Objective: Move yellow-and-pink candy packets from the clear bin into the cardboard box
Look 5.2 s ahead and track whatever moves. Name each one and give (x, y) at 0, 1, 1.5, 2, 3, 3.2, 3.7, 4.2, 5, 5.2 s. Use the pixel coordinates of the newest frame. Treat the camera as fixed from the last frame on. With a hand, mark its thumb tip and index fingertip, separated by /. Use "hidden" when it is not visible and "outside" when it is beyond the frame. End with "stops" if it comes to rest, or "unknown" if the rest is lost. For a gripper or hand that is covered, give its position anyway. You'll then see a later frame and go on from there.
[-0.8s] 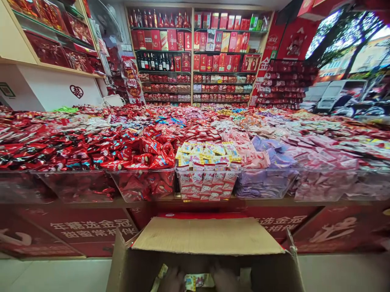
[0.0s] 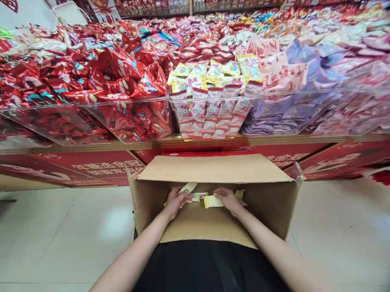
yellow-and-pink candy packet: (213, 201) (218, 152) (226, 81) hidden hidden hidden hidden hidden hidden hidden
yellow-and-pink candy packet: (188, 188) hidden hidden (159, 151) (220, 62) (221, 62) (218, 63) (214, 62) hidden hidden

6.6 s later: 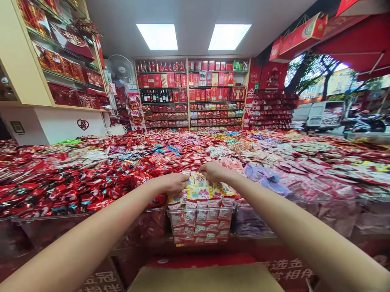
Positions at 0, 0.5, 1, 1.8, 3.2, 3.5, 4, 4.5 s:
left hand: (189, 184)/(188, 187) (179, 181)/(184, 182) outside outside unknown
right hand: (204, 174)/(201, 175) (204, 193)/(197, 192) outside outside (234, 184)/(240, 188) (235, 181)/(239, 184) (232, 187)/(230, 187) (233, 187)/(230, 188)

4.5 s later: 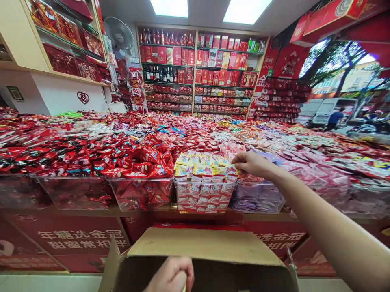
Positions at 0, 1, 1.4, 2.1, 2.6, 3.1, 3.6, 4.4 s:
yellow-and-pink candy packet: hidden (185, 176) (187, 176) (187, 177) (186, 177) (180, 183) (202, 207) (201, 174)
left hand: (187, 272)/(192, 287) (195, 166)/(194, 163) (197, 166)/(196, 164) (196, 168)/(194, 165) (196, 166)/(194, 165) (190, 166)/(188, 166) (201, 193)/(198, 191) (174, 235)/(173, 212)
right hand: (236, 166)/(233, 166) (236, 167)/(231, 166) (229, 168)/(226, 168) (235, 168)/(233, 171) (237, 170)/(233, 172) (233, 168)/(231, 167) (205, 214)/(206, 220) (205, 173)/(204, 166)

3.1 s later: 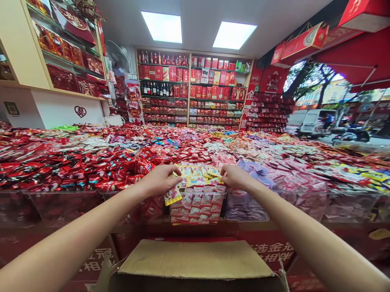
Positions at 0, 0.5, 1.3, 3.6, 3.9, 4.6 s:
yellow-and-pink candy packet: (172, 195) (192, 217) (191, 185) (177, 171) hidden hidden
left hand: (182, 178)/(181, 178) (190, 204)/(189, 201) (166, 247)/(166, 224) unknown
right hand: (223, 178)/(221, 177) (194, 223)/(195, 229) (194, 184)/(195, 178) (175, 168)/(180, 169) outside outside

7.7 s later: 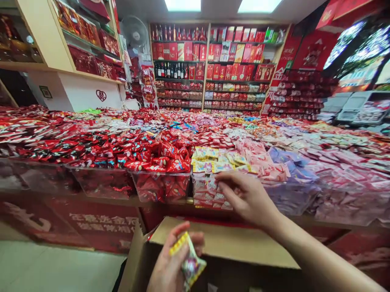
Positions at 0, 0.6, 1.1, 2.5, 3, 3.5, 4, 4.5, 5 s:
yellow-and-pink candy packet: hidden (209, 244) (212, 230) (219, 155) hidden hidden hidden hidden hidden
white-and-red candy packet: hidden hidden hidden hidden hidden hidden (217, 286) (203, 272) (215, 283)
yellow-and-pink candy packet: hidden hidden hidden hidden hidden hidden hidden outside (217, 290)
right hand: (220, 186)/(213, 183) (218, 252)/(214, 256) (226, 239)/(223, 236) (226, 153)/(222, 153) unknown

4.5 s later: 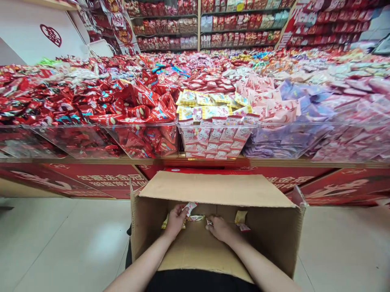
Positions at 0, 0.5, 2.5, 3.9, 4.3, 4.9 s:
white-and-red candy packet: (190, 208) (199, 215) stops
yellow-and-pink candy packet: (209, 221) (208, 215) (184, 115) (203, 86) hidden hidden
left hand: (191, 207)/(190, 208) (193, 213)/(189, 204) (191, 132)/(190, 116) (222, 49)/(217, 54) (226, 111)/(228, 106) (188, 227)/(194, 219)
right hand: (209, 226)/(207, 223) (211, 211)/(209, 210) unknown

